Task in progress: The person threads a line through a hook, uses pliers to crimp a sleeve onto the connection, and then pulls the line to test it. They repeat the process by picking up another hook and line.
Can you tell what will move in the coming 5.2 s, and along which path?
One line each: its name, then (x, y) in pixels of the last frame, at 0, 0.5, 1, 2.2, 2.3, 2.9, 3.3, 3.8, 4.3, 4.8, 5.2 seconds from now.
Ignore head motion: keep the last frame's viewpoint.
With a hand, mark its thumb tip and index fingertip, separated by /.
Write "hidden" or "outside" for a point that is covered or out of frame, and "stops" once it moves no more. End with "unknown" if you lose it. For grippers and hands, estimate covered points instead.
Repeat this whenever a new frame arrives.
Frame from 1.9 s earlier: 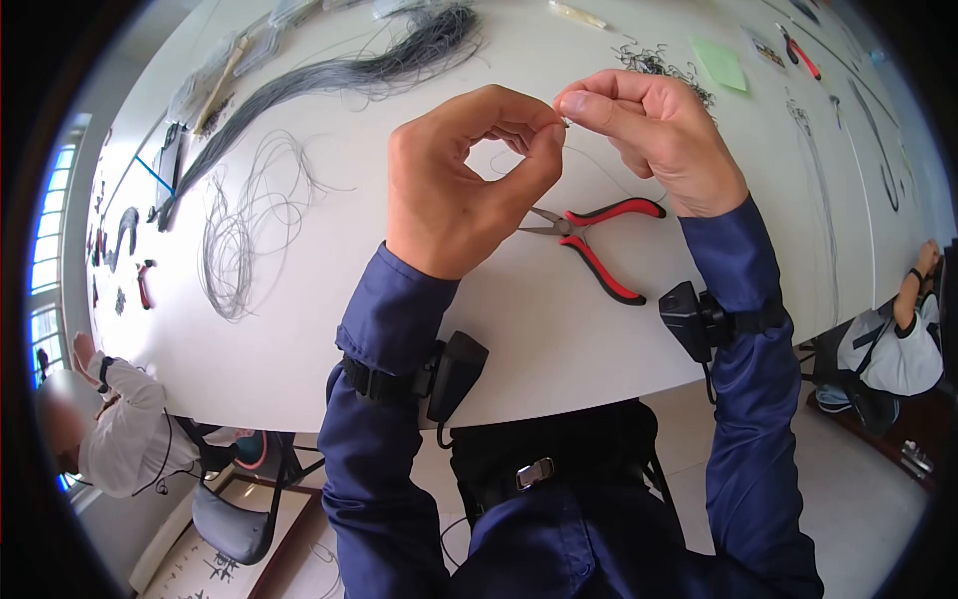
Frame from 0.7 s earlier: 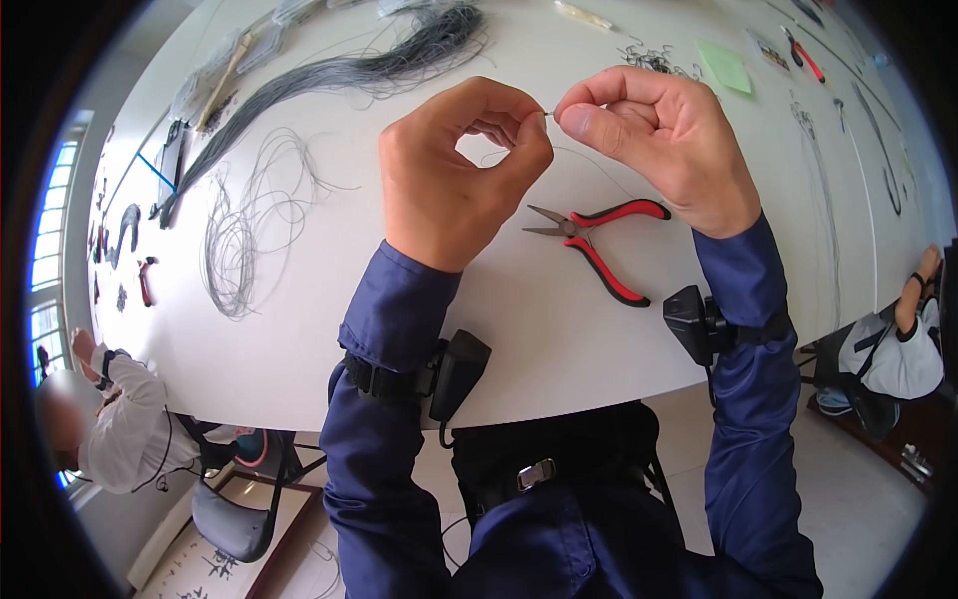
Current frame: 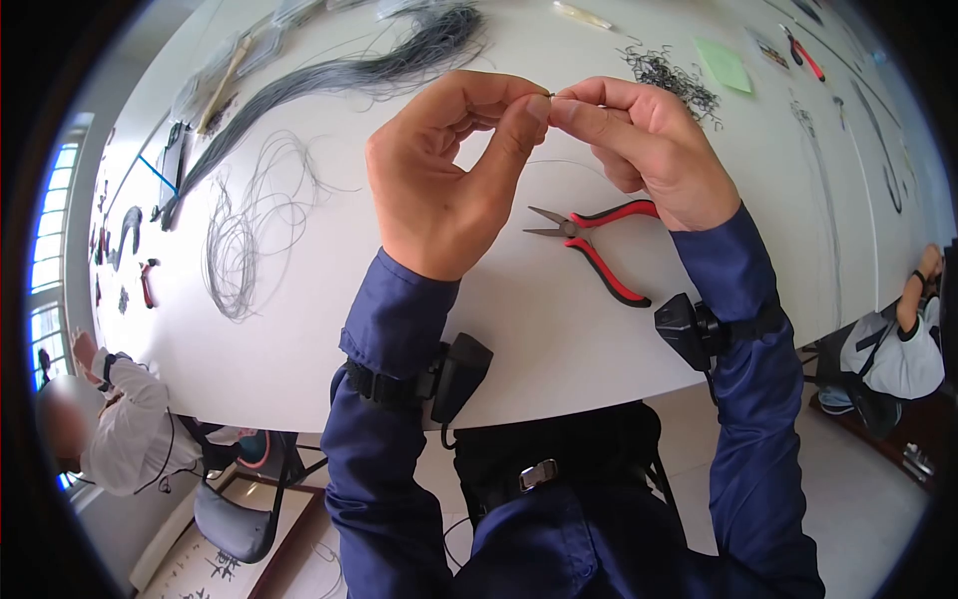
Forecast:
small black fishing hook: (549, 96) (527, 97) (587, 141) (586, 137) (586, 139) (570, 114) (545, 98) (589, 145) (581, 127) (552, 100) (561, 124)
thin gray fishing line strand: (566, 162) (531, 151) (602, 147) (595, 161) (593, 164) (575, 161) (553, 154) (598, 169) (589, 163) (567, 158) (570, 158)
left hand: (541, 108)/(536, 98) (513, 106)/(507, 101) (560, 144)/(562, 134) (560, 146)/(557, 137) (563, 146)/(560, 138) (541, 128)/(541, 119) (528, 113)/(520, 110) (565, 155)/(558, 145) (562, 141)/(554, 130) (530, 117)/(526, 106) (539, 133)/(535, 125)
right hand: (562, 111)/(546, 125) (549, 136)/(556, 126) (578, 103)/(577, 109) (580, 103)/(568, 108) (580, 105)/(567, 111) (565, 123)/(564, 136) (557, 138)/(557, 142) (586, 108)/(575, 115) (567, 112)/(562, 127) (561, 130)/(558, 139) (583, 121)/(589, 126)

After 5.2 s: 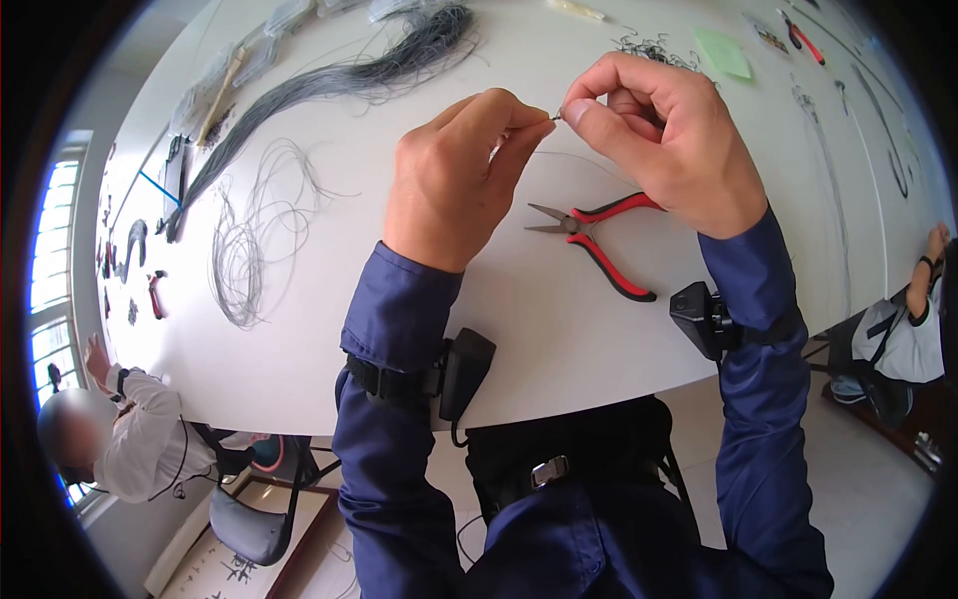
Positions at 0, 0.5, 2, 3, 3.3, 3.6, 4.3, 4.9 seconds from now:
small black fishing hook: (555, 118) (598, 142) (559, 105) (541, 84) (524, 76) (535, 98) (570, 108) (572, 132)
thin gray fishing line strand: (566, 153) (609, 168) (576, 153) (566, 155) (536, 108) (538, 152) (579, 155) (578, 156)
left hand: (533, 128)/(529, 121) (575, 153)/(567, 145) (545, 117)/(542, 110) (530, 91)/(532, 94) (511, 85)/(511, 93) (521, 106)/(515, 107) (548, 121)/(545, 113) (553, 138)/(543, 134)
right hand: (577, 114)/(583, 119) (575, 113)/(561, 121) (572, 106)/(567, 112) (549, 105)/(546, 115) (552, 121)/(556, 127) (556, 124)/(563, 124) (564, 104)/(562, 116) (570, 93)/(570, 101)

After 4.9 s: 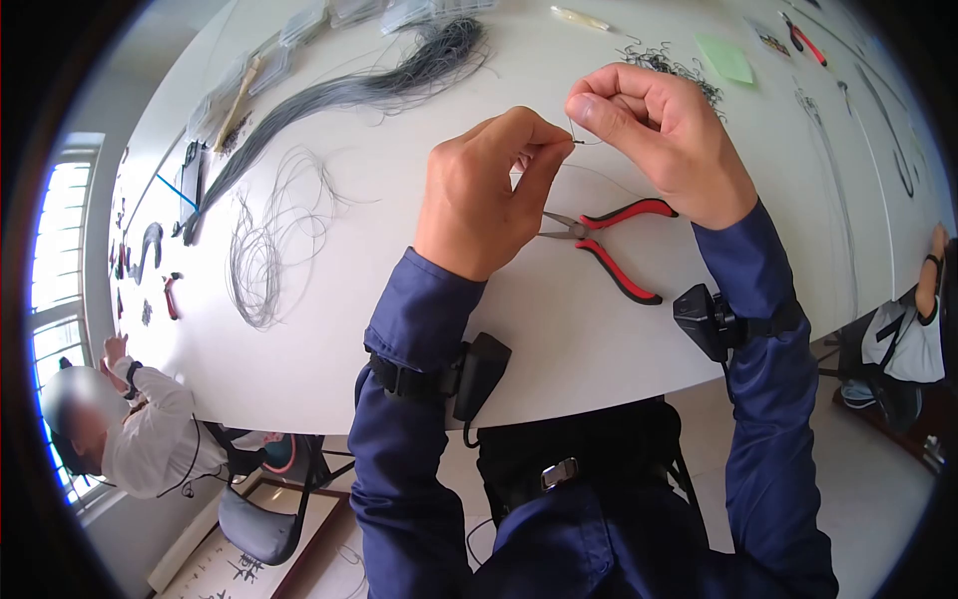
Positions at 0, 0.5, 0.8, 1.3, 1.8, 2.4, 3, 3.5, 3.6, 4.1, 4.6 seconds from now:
small black fishing hook: (578, 142) (567, 117) (550, 107) (546, 109) (595, 141) (546, 104) (592, 143) (577, 125) (573, 122) (543, 94) (503, 78)
thin gray fishing line strand: (584, 165) (578, 172) (566, 171) (556, 169) (595, 173) (567, 167) (597, 172) (583, 171) (583, 172) (564, 172) (536, 130)
left hand: (560, 148)/(551, 144) (549, 131)/(545, 128) (532, 122)/(527, 117) (528, 120)/(523, 115) (566, 151)/(563, 142) (529, 118)/(523, 117) (568, 152)/(563, 145) (552, 137)/(549, 133) (550, 136)/(547, 132) (535, 107)/(531, 108) (486, 93)/(505, 85)
right hand: (575, 105)/(576, 112) (561, 121)/(557, 139) (558, 127)/(554, 144) (555, 136)/(552, 144) (580, 104)/(574, 119) (558, 128)/(558, 139) (582, 107)/(574, 117) (573, 111)/(566, 134) (574, 112)/(566, 137) (564, 125)/(563, 151) (519, 183)/(506, 195)

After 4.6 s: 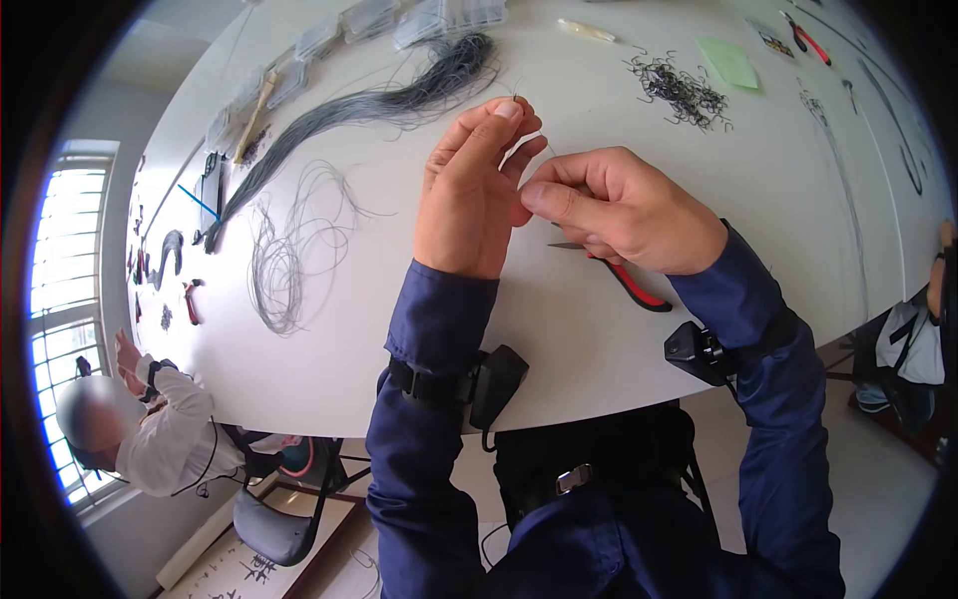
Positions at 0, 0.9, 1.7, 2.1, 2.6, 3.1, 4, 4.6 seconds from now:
red and black needle-nose pliers: (615, 270) (615, 270) (615, 270) (615, 270) (610, 270) (606, 270) (714, 206) (569, 163)
small black fishing hook: (513, 97) (406, 101) (467, 89) (464, 95) (468, 92) (468, 97) (519, 108) (541, 111)
thin gray fishing line strand: (546, 147) (472, 251) (485, 238) (479, 124) (485, 157) (508, 195) (583, 178) (551, 209)
left hand: (498, 113)/(515, 104) (398, 113)/(409, 109) (435, 107)/(460, 97) (438, 112)/(458, 105) (452, 109)/(471, 102) (454, 110)/(473, 104) (505, 114)/(515, 115) (525, 123)/(531, 120)
right hand: (531, 198)/(520, 209) (551, 376)/(537, 358) (457, 153)/(461, 156) (491, 123)/(507, 137) (500, 169)/(511, 160) (637, 283)/(627, 222) (731, 204)/(706, 183) (584, 173)/(593, 163)

